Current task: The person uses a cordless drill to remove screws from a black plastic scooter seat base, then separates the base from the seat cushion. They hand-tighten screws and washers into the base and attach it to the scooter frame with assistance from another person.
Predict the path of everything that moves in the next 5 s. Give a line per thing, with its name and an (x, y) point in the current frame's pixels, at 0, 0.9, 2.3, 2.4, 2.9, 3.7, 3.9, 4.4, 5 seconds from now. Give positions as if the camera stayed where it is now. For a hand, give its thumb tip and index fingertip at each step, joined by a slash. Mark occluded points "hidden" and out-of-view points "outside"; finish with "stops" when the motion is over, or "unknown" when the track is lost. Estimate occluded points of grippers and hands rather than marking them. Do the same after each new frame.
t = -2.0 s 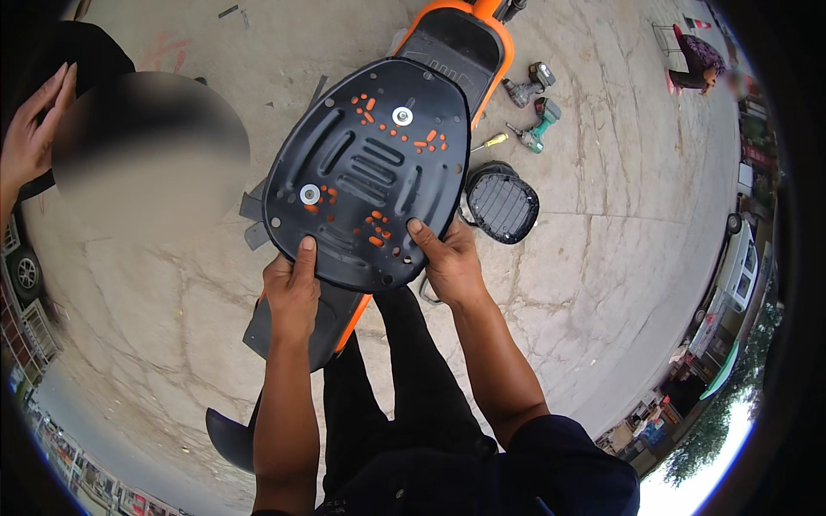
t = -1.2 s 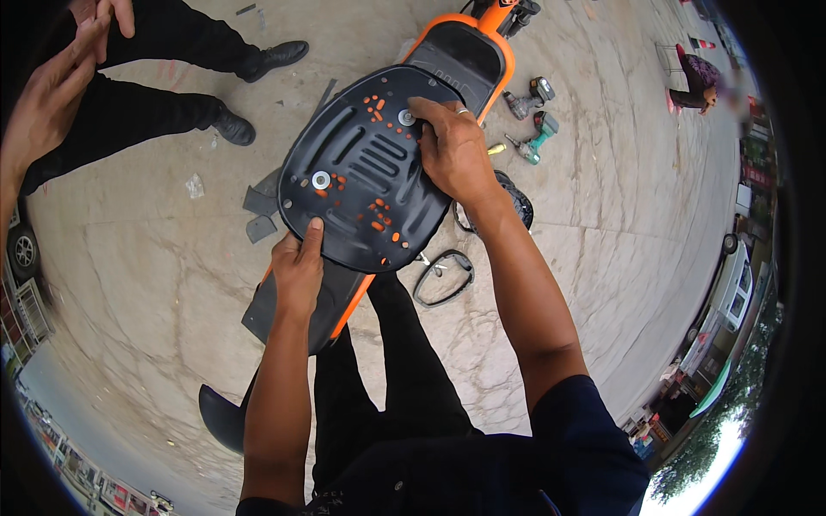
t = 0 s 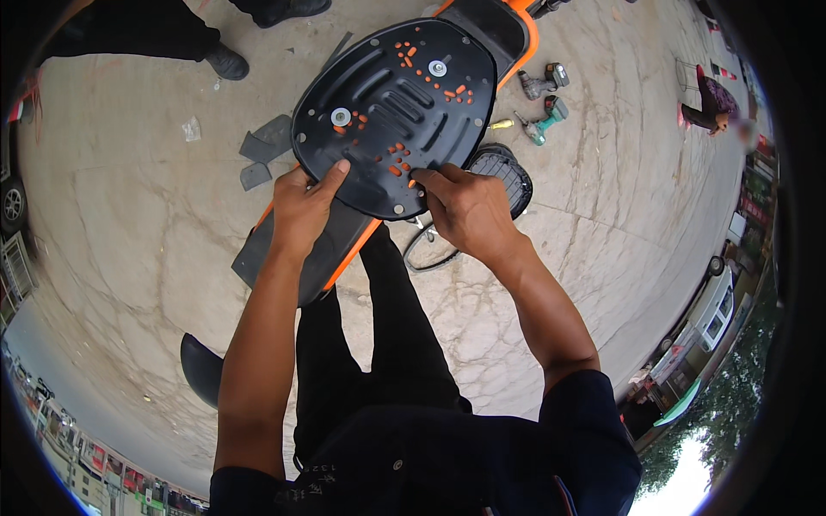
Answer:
black oval seat base plate: (394, 119) (415, 126) stops
handful of small metal nuts: hidden hidden (233, 397) (232, 396) (206, 382) (222, 387) (223, 387) (229, 390) (238, 393)
left hand: (345, 162)/(343, 165) (339, 255)/(353, 281) (231, 383)/(248, 372) (228, 382)/(245, 371) (198, 364)/(213, 358) (227, 371)/(237, 356) (230, 369)/(241, 356) (238, 365)/(249, 354) (239, 379)/(259, 368)
right hand: (438, 190)/(423, 173) (418, 286)/(412, 271) (410, 367)/(413, 354) (412, 364)/(414, 351) (437, 346)/(435, 345) (431, 347)/(429, 346) (429, 346)/(427, 344) (431, 346)/(430, 345) (420, 349)/(421, 342)

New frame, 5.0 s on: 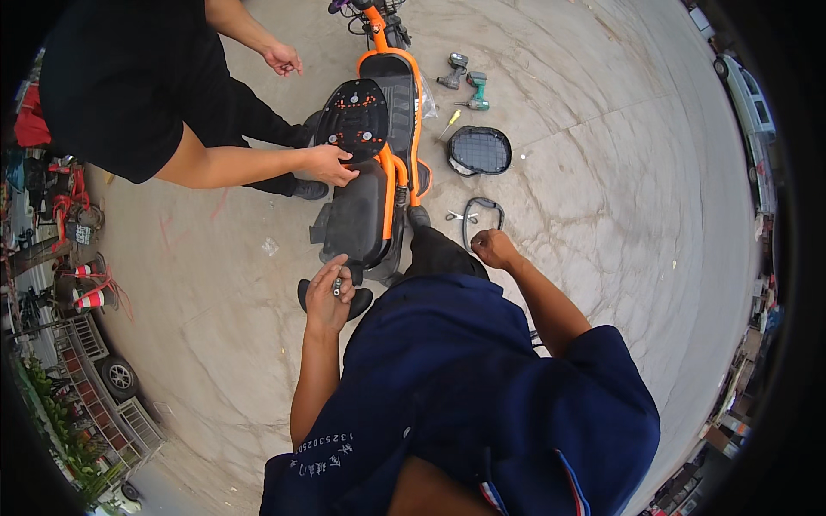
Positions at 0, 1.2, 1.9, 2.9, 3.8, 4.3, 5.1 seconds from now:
handful of small metal nuts: (337, 286) (390, 269) (467, 281) (453, 304) hidden hidden hidden
left hand: (333, 264)/(345, 258) (360, 242)/(400, 236) (451, 255)/(480, 256) (454, 296)/(458, 280) (374, 205)/(376, 206) (304, 130)/(312, 137) (424, 286)/(429, 286)
right hand: (474, 246)/(475, 246) (402, 265)/(396, 252) (484, 276)/(476, 267) (499, 293)/(496, 281) (526, 272)/(525, 271) (411, 172)/(403, 172) (399, 204)/(388, 197)

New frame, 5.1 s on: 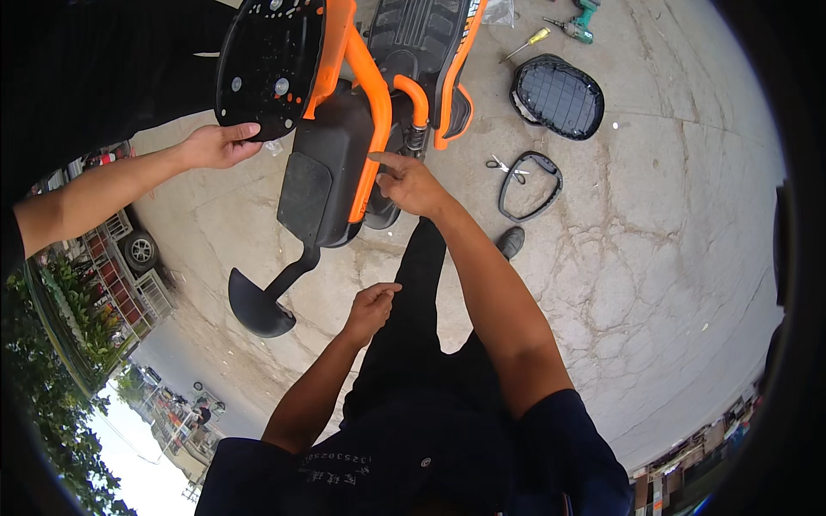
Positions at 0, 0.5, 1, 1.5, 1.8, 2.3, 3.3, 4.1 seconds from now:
dark gray rubber sheet with holes: (305, 196) (314, 202) (303, 211) (372, 219) (410, 95) (350, 82) (277, 216) (332, 77)
left hand: (392, 293)/(402, 290) (288, 190)/(276, 189) (288, 206)/(276, 219) (345, 216)/(347, 229) (310, 244)/(329, 250) (293, 294)/(298, 276) (276, 362)/(275, 357) (260, 335)/(269, 337)
right hand: (382, 181)/(373, 160) (347, 195)/(353, 197) (329, 206)/(342, 211) (412, 213)/(412, 215) (454, 98)/(448, 105) (402, 72)/(397, 77) (309, 195)/(322, 208) (374, 69)/(374, 75)

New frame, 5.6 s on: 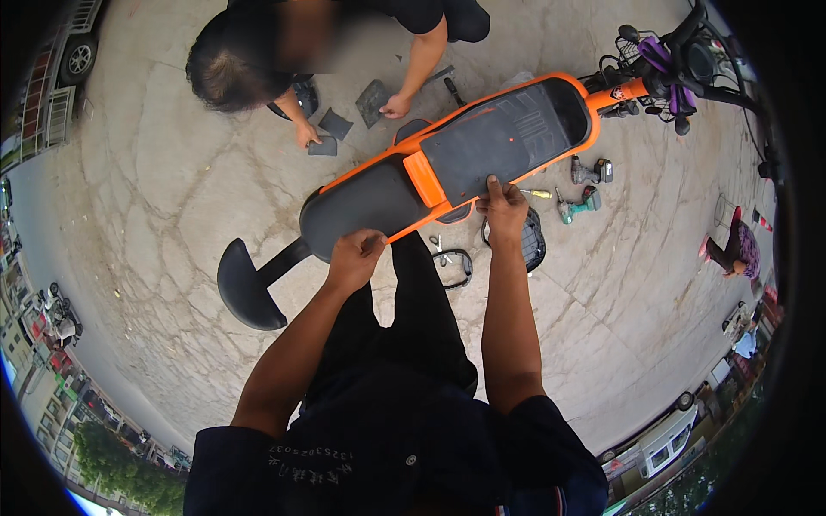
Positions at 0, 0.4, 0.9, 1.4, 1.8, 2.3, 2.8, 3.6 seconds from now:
dark gray rubber sheet with holes: (475, 154) (476, 150) (478, 147) (480, 146) (481, 146) (477, 147) (476, 147) (498, 157)
left hand: (384, 238)/(380, 239) (360, 288)/(357, 287) (336, 302)/(332, 304) (332, 300)/(328, 303) (327, 301)/(324, 304) (305, 313)/(314, 313) (305, 312)/(314, 306) (308, 322)/(316, 311)

